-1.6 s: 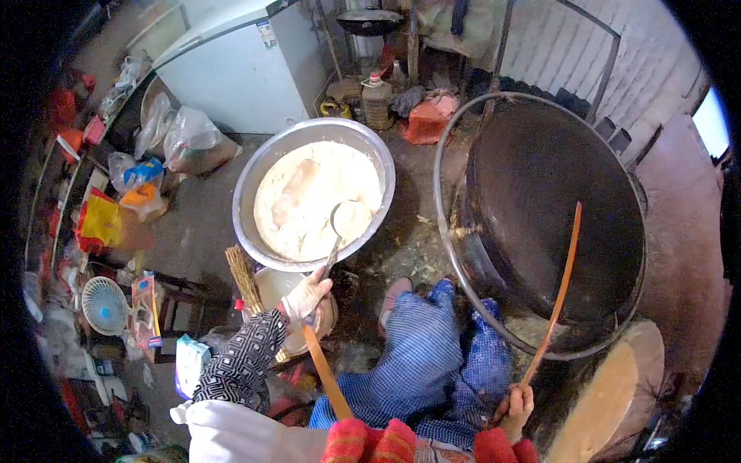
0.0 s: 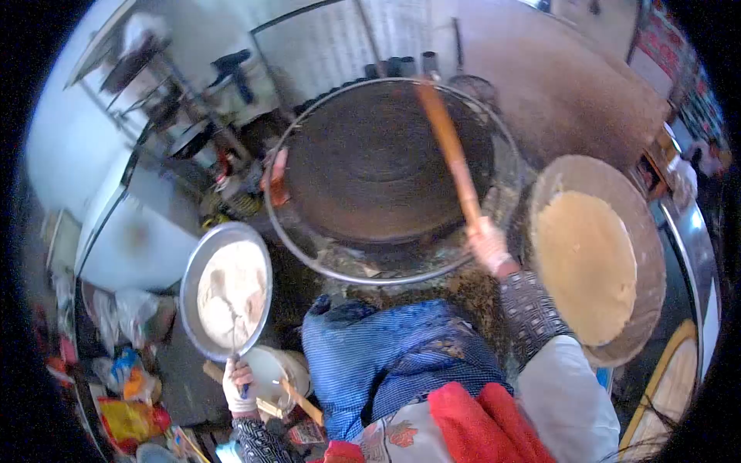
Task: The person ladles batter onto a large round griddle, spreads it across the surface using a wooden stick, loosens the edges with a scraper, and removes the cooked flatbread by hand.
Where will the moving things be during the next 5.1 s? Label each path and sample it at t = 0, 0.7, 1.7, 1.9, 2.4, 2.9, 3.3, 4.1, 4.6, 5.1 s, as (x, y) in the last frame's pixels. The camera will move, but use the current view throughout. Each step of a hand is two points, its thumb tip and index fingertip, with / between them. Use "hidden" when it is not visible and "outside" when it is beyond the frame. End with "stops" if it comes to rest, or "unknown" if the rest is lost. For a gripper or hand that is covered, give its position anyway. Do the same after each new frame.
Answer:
metal ladle with blue handle: (233, 333) (236, 291) (397, 204) (363, 164) (289, 258) (247, 320) (250, 333) stops
long wooden spreading stick: (450, 153) (420, 182) (465, 158) (474, 172) (413, 214) (393, 213) (424, 192) (429, 197) (408, 196) (442, 181)
left hand: (233, 365)/(239, 365) (241, 339)/(241, 325) (353, 270)/(366, 246) (348, 259)/(348, 234) (274, 298)/(260, 286) (277, 331)/(256, 317) (402, 301)/(386, 276) (387, 293)/(379, 275) (381, 292)/(366, 277) (361, 287)/(354, 277)
right hand: (471, 231)/(472, 232) (429, 250)/(438, 255) (469, 230)/(477, 230) (467, 229)/(471, 227) (448, 255)/(457, 257) (445, 252)/(453, 254) (457, 238)/(465, 241) (473, 240)/(484, 240) (468, 237)/(479, 237) (484, 230)/(495, 229)

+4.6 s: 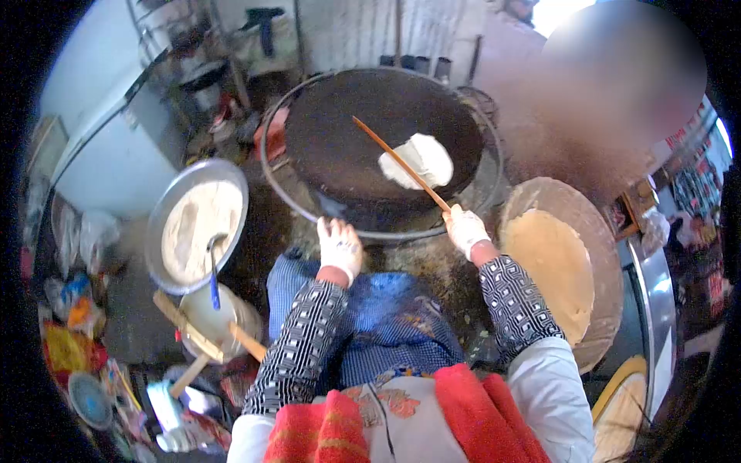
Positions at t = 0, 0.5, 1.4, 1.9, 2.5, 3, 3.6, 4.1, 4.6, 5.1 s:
long wooden spreading stick: (403, 163) (435, 159) (440, 163) (435, 164) (439, 156) (426, 161) (409, 161) (422, 154) stops
left hand: (358, 244)/(346, 228) (340, 235)/(334, 226) (343, 237)/(332, 215) (355, 256)/(345, 232) (330, 238)/(317, 215) (373, 248)/(362, 228) (353, 243)/(350, 228) (327, 233)/(322, 222) (342, 237)/(339, 223) (342, 243)/(340, 226)
right hand: (449, 212)/(457, 217) (464, 211)/(473, 214) (465, 211)/(473, 215) (458, 214)/(462, 216) (461, 199)/(465, 203) (458, 206)/(465, 211) (456, 204)/(465, 206) stops

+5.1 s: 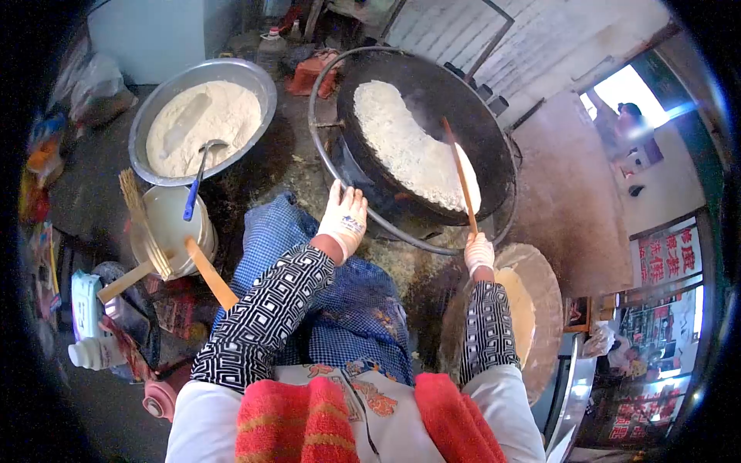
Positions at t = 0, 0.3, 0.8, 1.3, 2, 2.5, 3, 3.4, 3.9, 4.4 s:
long wooden spreading stick: (462, 177) (460, 182) (463, 174) (475, 181) (453, 172) (476, 180) (477, 175) (479, 172) (469, 167) (464, 170)
large round rotating griddle with ring rail: (424, 137) (435, 141) (455, 143) (460, 151) (453, 147) (456, 149) (452, 140) (451, 134) (447, 126) (427, 125)
left hand: (357, 216)/(361, 198) (351, 203)/(353, 189) (345, 208)/(345, 176) (354, 222)/(358, 192) (336, 187)/(344, 164) (341, 209)/(347, 182) (335, 191)/(339, 165) (321, 171)/(328, 145) (348, 209)/(354, 184) (337, 192)/(340, 174)

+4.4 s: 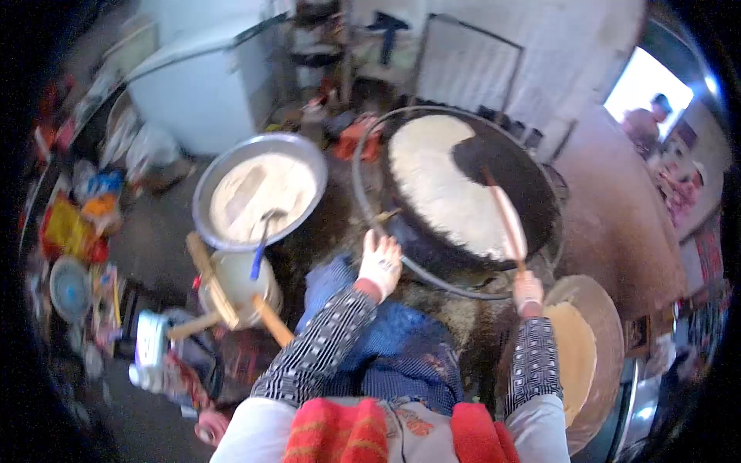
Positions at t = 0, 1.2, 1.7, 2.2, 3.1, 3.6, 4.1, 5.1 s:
long wooden spreading stick: (507, 222) (483, 230) (514, 232) (521, 237) (499, 212) (493, 211) (502, 210) (487, 213)
large round rotating griddle with ring rail: (467, 190) (471, 206) (482, 213) (495, 204) (472, 178) (462, 179) (448, 179) (457, 189)
left hand: (393, 261)/(395, 244) (422, 289)/(425, 272) (408, 276)/(409, 260) (380, 256)/(386, 230) (393, 258)/(395, 235) (378, 239)/(378, 220) (425, 278)/(431, 261) (402, 264)/(403, 243)
right hand: (517, 272)/(520, 278) (514, 285)/(520, 288) (521, 283)/(525, 285) (525, 286)/(527, 291) (513, 266)/(518, 273) stops

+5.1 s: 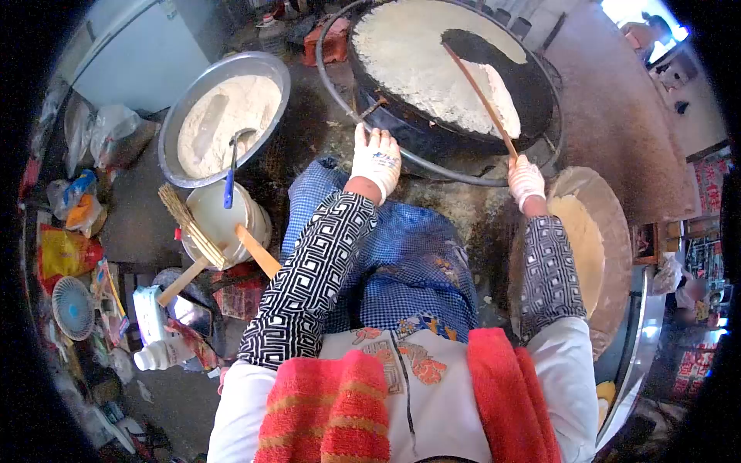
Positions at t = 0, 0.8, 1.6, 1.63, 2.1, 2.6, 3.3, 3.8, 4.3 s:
long wooden spreading stick: (483, 101) (519, 118) (515, 118) (516, 119) (490, 127) (512, 127) (489, 127) (498, 124) (500, 103)
large round rotating griddle with ring rail: (449, 72) (463, 80) (467, 80) (467, 82) (469, 88) (464, 91) (464, 94) (450, 82) (450, 82)
left hand: (391, 161)/(390, 137) (371, 147)/(370, 123) (413, 180)/(415, 159) (412, 179)/(414, 159) (391, 167)/(389, 146) (419, 192)/(423, 172) (392, 169)/(385, 146) (578, 326)/(597, 282) (582, 398)/(629, 328)
right hand: (516, 158)/(522, 166) (530, 175)/(534, 178) (526, 174)/(531, 180) (528, 173)/(533, 179) (518, 187)/(523, 193) (520, 183)/(524, 187) (514, 189)/(519, 194) (509, 180)/(514, 185) (516, 153)/(522, 162)

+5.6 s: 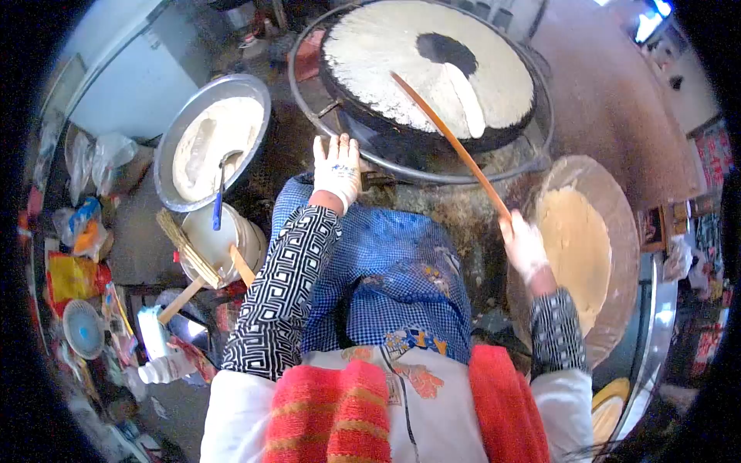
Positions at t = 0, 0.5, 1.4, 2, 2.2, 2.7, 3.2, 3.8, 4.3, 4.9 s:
long wooden spreading stick: (453, 142) (454, 150) (470, 135) (471, 128) (481, 118) (484, 119) (460, 124) (463, 130) (492, 125) (477, 146)
large round rotating griddle with ring rail: (427, 73) (433, 81) (446, 90) (445, 91) (444, 90) (444, 90) (446, 89) (445, 94) (442, 95) (437, 95)
left hand: (353, 164)/(352, 140) (402, 191)/(400, 166) (408, 205)/(405, 182) (383, 189)/(379, 170) (373, 182)/(369, 162) (343, 147)/(341, 131) (408, 209)/(406, 188) (375, 190)/(369, 168) (361, 177)/(361, 172) (314, 122)/(316, 126)
right hand: (503, 222)/(511, 217) (496, 217)/(505, 216) (507, 195)/(514, 195) (508, 190)/(515, 192) (507, 183)/(515, 185) (512, 178)/(517, 182) (503, 183)/(510, 184) (496, 186)/(502, 189) (515, 181)/(521, 186) (488, 183)/(490, 169)

